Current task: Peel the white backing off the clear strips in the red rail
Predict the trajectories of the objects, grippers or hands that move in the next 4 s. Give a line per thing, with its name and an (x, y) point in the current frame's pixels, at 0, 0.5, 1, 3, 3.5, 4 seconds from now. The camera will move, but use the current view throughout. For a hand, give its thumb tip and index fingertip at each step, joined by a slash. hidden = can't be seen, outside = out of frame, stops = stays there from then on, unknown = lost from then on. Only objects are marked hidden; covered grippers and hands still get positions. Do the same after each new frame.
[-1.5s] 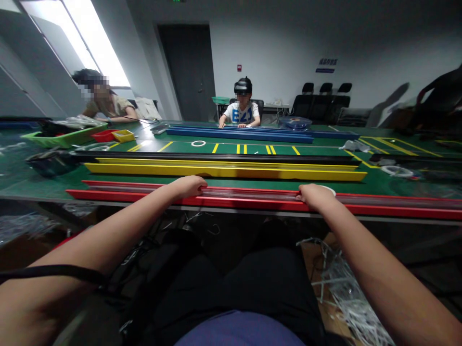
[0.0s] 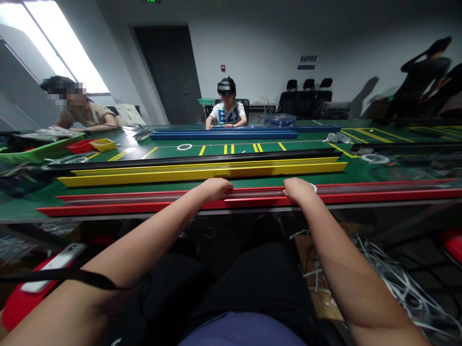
long red rail: (253, 198) (254, 198) (253, 198) (220, 202) (213, 202) (207, 202)
left hand: (226, 195)/(229, 193) (239, 192)/(239, 192) (255, 191)/(253, 192) (174, 199)/(169, 200) stops
right hand: (284, 191)/(287, 190) (285, 190)/(286, 190) (284, 191)/(285, 190) (267, 192)/(270, 191) (321, 189)/(322, 190) (316, 194)/(311, 191)

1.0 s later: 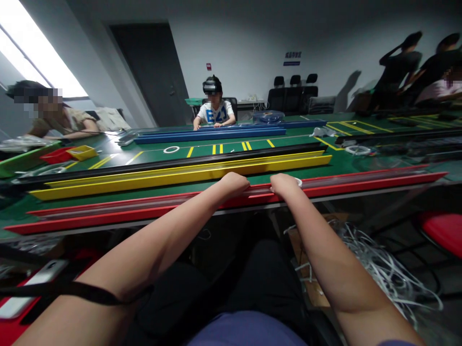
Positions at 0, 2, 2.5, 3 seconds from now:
long red rail: (242, 197) (208, 204) (201, 204) (195, 205)
left hand: (243, 190)/(242, 190) (160, 204)/(155, 205) stops
right hand: (272, 187)/(273, 186) (255, 190)/(258, 189) (307, 183)/(308, 184) (303, 187)/(299, 185)

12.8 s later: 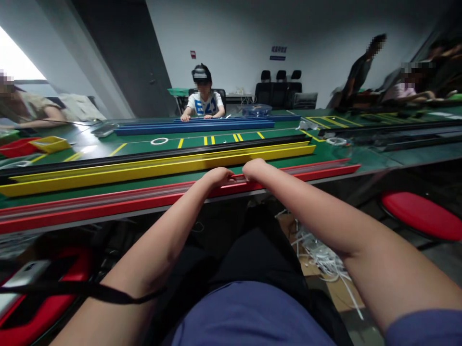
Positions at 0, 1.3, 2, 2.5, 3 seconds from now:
long red rail: (173, 195) (177, 194) (188, 190) (188, 190) (176, 189)
left hand: (236, 182)/(233, 181) (236, 182)/(235, 181) (260, 180)/(263, 174) (275, 175)/(273, 175) (224, 183)/(230, 178)
right hand: (242, 183)/(246, 178) (282, 173)/(282, 172) (281, 170)/(279, 173) (279, 170)/(280, 172) (284, 169)/(282, 172)

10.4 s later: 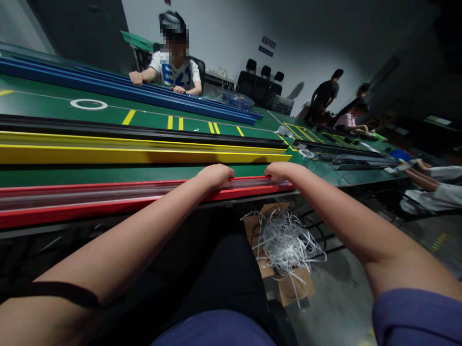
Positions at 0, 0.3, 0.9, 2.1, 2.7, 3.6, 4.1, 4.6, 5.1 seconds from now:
long red rail: (119, 198) (117, 199) (105, 200) (39, 209) (43, 204) (53, 204) (55, 203) (64, 198) (20, 210)
left hand: (233, 184)/(231, 180) (232, 183)/(231, 181) (220, 185)/(227, 182) (190, 191)/(190, 188) stops
right hand: (273, 181)/(269, 182) (271, 181)/(270, 181) (269, 183)/(270, 181) (193, 205)/(195, 200) (213, 199)/(219, 192) (265, 191)/(263, 187) (283, 182)/(282, 183) (292, 180)/(296, 179) (276, 158)/(276, 165)

